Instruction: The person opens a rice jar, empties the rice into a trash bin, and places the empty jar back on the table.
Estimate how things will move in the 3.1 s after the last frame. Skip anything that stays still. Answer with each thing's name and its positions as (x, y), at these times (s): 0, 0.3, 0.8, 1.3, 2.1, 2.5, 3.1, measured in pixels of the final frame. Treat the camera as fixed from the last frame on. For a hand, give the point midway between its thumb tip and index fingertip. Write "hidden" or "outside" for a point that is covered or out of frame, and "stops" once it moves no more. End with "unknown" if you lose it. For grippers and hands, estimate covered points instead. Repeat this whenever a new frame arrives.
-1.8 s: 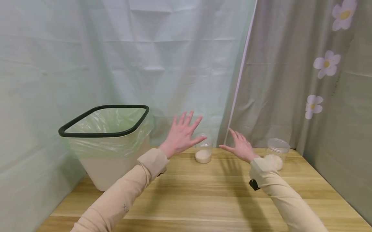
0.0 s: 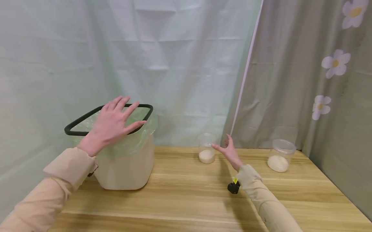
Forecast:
left hand: (133, 113) (114, 114) (96, 120) (84, 128) (78, 129) stops
right hand: (214, 140) (213, 141) (211, 143) (208, 145) (203, 146) stops

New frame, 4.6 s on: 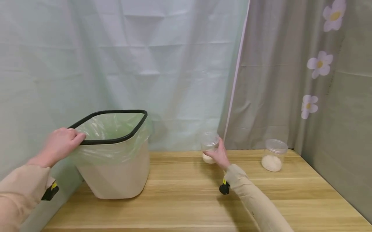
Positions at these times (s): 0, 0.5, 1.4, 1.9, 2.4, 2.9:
cream trash bin with black rim and green liner: (112, 155) (123, 152) (141, 148) (149, 146) (160, 143) (170, 142)
clear plastic rice jar: (210, 149) (213, 148) (222, 148) (225, 145) (229, 145) (234, 144)
clear round jar lid: (210, 137) (213, 137) (222, 136) (225, 134) (228, 134) (231, 134)
left hand: (68, 138) (84, 135) (107, 130) (119, 126) (130, 125) (144, 123)
right hand: (204, 144) (207, 143) (215, 143) (219, 141) (223, 141) (228, 141)

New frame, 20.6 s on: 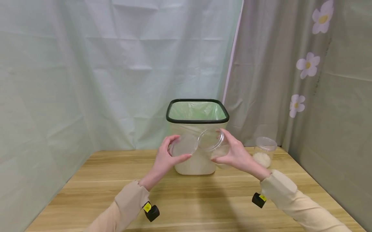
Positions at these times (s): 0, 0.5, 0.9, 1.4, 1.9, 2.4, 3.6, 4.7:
clear plastic rice jar: (216, 146) (218, 146) (218, 146) (221, 142) (224, 138) (225, 136) (231, 133) (235, 132)
clear round jar lid: (183, 146) (173, 156) (168, 166) (165, 180) (163, 187) (161, 190) (159, 195) (158, 196)
left hand: (178, 146) (168, 156) (164, 166) (161, 179) (159, 186) (157, 191) (153, 195) (160, 159)
right hand: (209, 144) (211, 143) (211, 143) (213, 141) (217, 137) (218, 135) (224, 131) (227, 129)

